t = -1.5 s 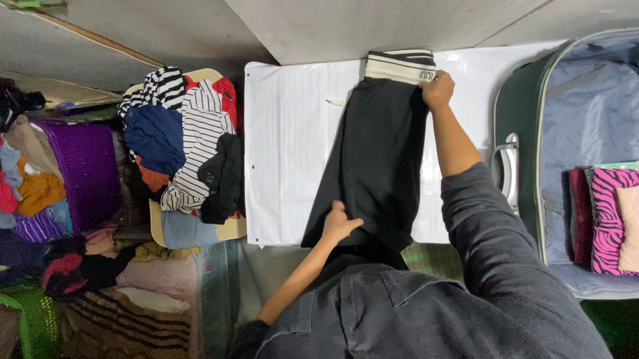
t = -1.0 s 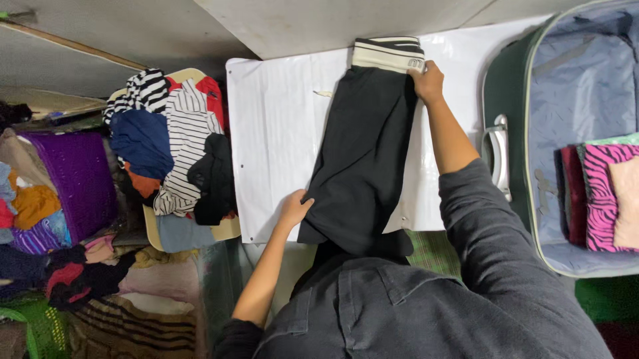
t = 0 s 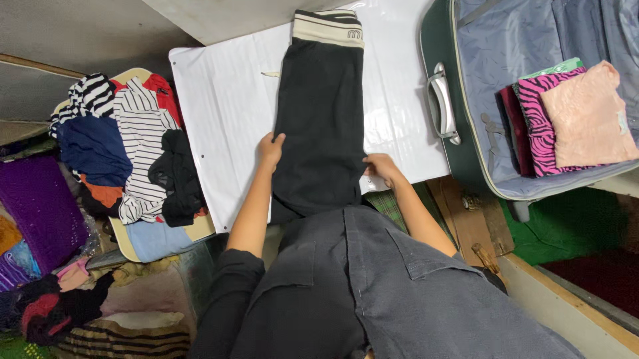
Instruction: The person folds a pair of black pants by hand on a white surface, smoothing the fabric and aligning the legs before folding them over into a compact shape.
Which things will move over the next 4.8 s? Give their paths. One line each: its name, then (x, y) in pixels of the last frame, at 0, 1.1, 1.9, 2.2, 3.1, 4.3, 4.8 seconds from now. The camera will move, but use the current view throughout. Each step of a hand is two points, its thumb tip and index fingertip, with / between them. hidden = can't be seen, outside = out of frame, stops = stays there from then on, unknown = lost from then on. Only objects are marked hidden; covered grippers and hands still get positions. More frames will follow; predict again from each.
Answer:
black pants with cream waistband: (321, 122) (327, 122) (330, 123) (329, 121) (326, 121) (333, 148) (327, 141)
left hand: (286, 135)/(281, 136) (287, 147)/(282, 138) (305, 180)/(291, 151) (291, 170)/(278, 158) (302, 159)/(293, 135) (321, 180)/(316, 180) (313, 99)/(310, 71)
right hand: (365, 157)/(363, 162) (385, 142)/(394, 134) (368, 137)/(381, 112) (376, 129)/(383, 130) (351, 147)/(364, 118) (364, 180)/(363, 161) (311, 94)/(311, 62)

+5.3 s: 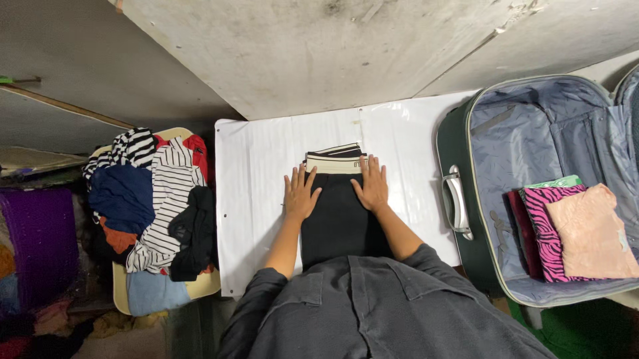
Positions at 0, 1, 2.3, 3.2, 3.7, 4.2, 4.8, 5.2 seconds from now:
left hand: (321, 189)/(313, 166) (337, 169)/(331, 148) (328, 197)/(318, 174) (341, 213)/(335, 187) (300, 204)/(286, 185) (340, 216)/(334, 190) (293, 205)/(276, 188) (339, 215)/(335, 190)
right hand: (351, 181)/(363, 157) (336, 165)/(340, 144) (343, 192)/(348, 168) (347, 213)/(355, 187) (375, 205)/(388, 183) (344, 214)/(349, 189) (379, 202)/(392, 181) (338, 216)/(341, 191)

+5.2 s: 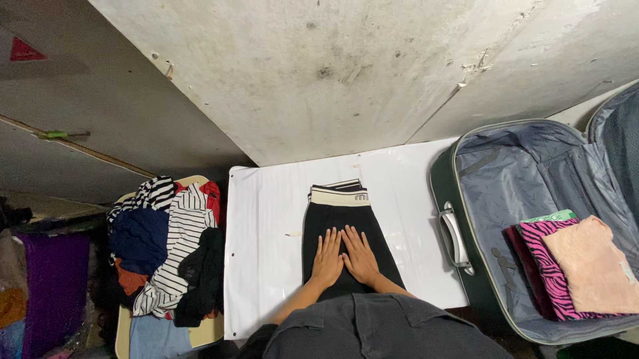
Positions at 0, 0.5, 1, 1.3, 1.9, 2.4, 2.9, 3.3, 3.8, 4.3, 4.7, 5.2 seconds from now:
black pants with cream waistband: (344, 244) (342, 244) (344, 240) (346, 247) (351, 251) (351, 259) (353, 264) (351, 259) (350, 253) (349, 238) stops
left hand: (343, 253)/(339, 229) (310, 255)/(301, 233) (350, 273)/(345, 244) (343, 278)/(338, 249) (347, 284)/(346, 260) (333, 290)/(328, 264) (352, 305)/(346, 277) (332, 304)/(328, 277) (331, 291)/(327, 266) (334, 260)/(327, 235) (352, 272)/(346, 247) (327, 281)/(321, 257)
right hand: (342, 254)/(344, 230) (371, 250)/(381, 226) (349, 266)/(349, 240) (358, 272)/(363, 243) (348, 283)/(352, 256) (370, 280)/(378, 254) (351, 302)/(355, 273) (369, 303)/(376, 274) (370, 294)/(377, 265) (367, 256)/(372, 228) (360, 246)/(365, 222) (368, 274)/(378, 247)

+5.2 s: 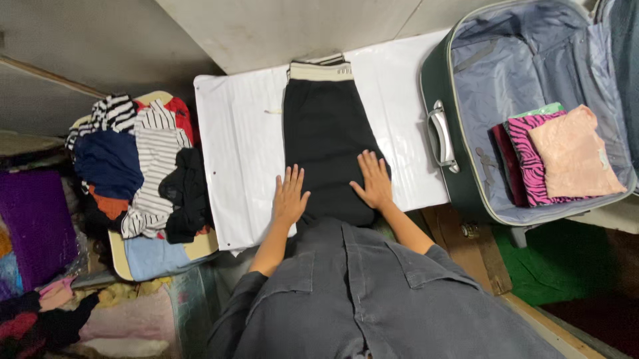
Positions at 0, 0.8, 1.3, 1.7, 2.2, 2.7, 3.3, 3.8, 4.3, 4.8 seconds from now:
left hand: (309, 192)/(301, 169) (325, 197)/(319, 173) (294, 196)/(280, 175) (335, 193)/(330, 169) (306, 199)/(295, 176) (300, 196)/(286, 181) (298, 194)/(290, 187) (299, 197)/(293, 193) (299, 198)/(295, 193) (290, 155)/(288, 149)
right hand: (351, 182)/(361, 154) (336, 196)/(337, 169) (380, 175)/(395, 153) (332, 195)/(328, 169) (361, 184)/(373, 158) (386, 180)/(394, 189) (382, 172)/(382, 175) (387, 181)/(396, 180) (386, 182)/(395, 186) (382, 140)/(390, 146)

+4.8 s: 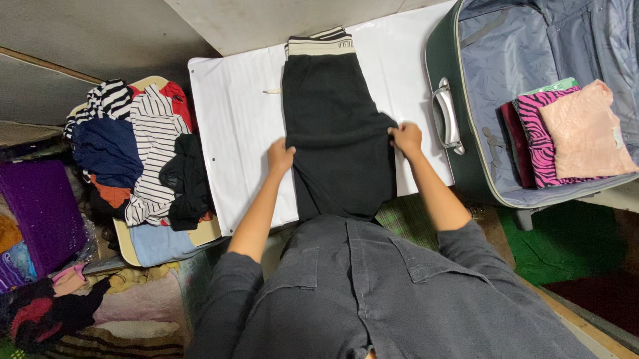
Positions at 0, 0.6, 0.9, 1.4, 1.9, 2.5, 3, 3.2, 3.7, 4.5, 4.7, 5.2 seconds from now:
black pants with cream waistband: (334, 130) (334, 125) (337, 127) (339, 135) (345, 142) (337, 138) (334, 135) (332, 133) (332, 134) (336, 135) (336, 139) (327, 129)
left hand: (294, 148)/(290, 142) (290, 130)/(285, 120) (296, 156)/(294, 159) (303, 190)/(304, 186) (289, 144)/(290, 143) (274, 82)/(275, 74) (338, 158)/(319, 148) (348, 171)/(333, 150) (322, 177)/(323, 178) (296, 170)/(289, 159) (283, 164)/(274, 150) (318, 98)/(312, 69)
right hand: (389, 131)/(397, 137) (383, 116)/(388, 121) (383, 140)/(384, 135) (396, 188)/(395, 186) (410, 144)/(410, 142) (383, 75)/(392, 83) (378, 117)/(373, 119) (368, 132)/(367, 132) (367, 128)/(367, 130) (382, 138)/(387, 141) (390, 135)/(398, 126) (317, 94)/(322, 64)

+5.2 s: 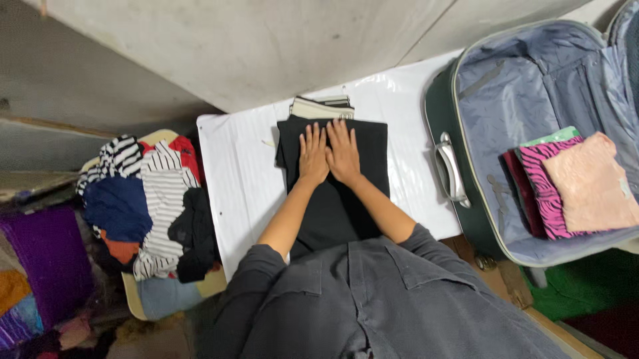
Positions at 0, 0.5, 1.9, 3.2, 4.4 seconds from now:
left hand: (326, 152)/(321, 128) (287, 153)/(280, 131) (322, 146)/(316, 123) (330, 199)/(323, 174) (328, 217)/(323, 192)
right hand: (326, 150)/(330, 124) (365, 144)/(380, 121) (320, 146)/(320, 122) (328, 198)/(332, 169) (337, 207)/(339, 178)

